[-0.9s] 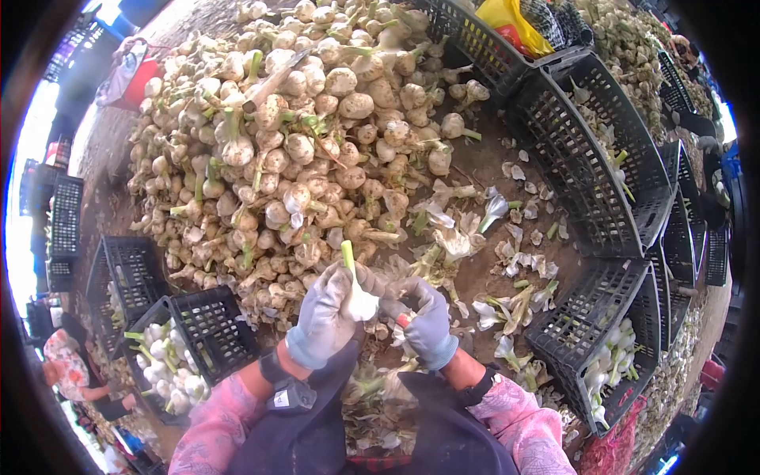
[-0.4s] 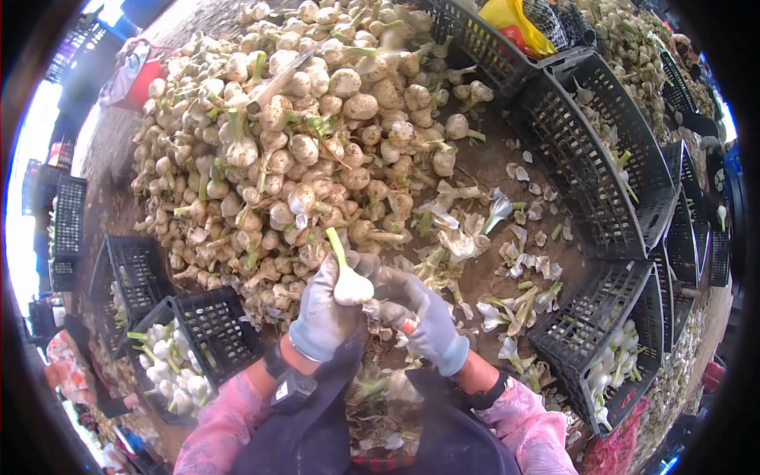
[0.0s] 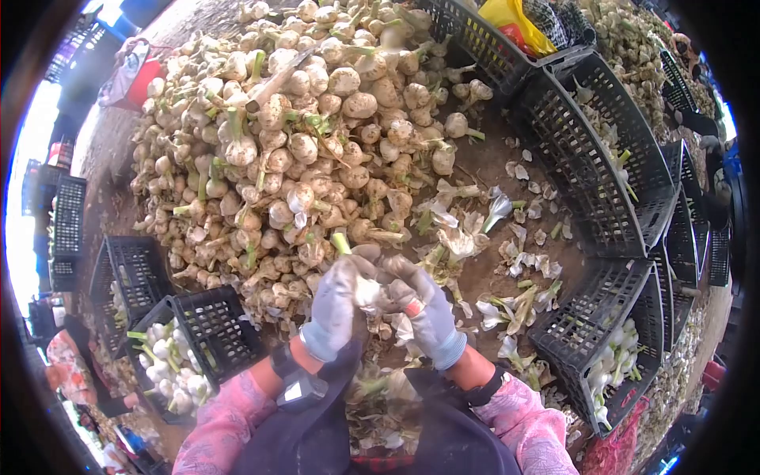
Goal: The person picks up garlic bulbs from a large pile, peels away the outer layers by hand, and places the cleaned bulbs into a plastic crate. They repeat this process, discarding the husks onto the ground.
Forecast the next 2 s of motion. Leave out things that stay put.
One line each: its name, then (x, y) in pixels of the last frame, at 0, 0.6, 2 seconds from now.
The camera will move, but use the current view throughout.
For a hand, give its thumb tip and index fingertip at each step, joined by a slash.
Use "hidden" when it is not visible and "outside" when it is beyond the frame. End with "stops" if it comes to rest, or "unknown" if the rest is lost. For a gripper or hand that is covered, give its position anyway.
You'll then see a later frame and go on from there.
peeled white garlic bulb with green stem: (366, 291) (403, 280) hidden
small knife with orange-red handle: (412, 309) (428, 305) (444, 328)
left hand: (347, 261)/(372, 268) (392, 313)/(401, 306) (305, 225)/(290, 189)
right hand: (393, 285)/(387, 271) (421, 290)/(392, 287) (433, 307)/(445, 281)

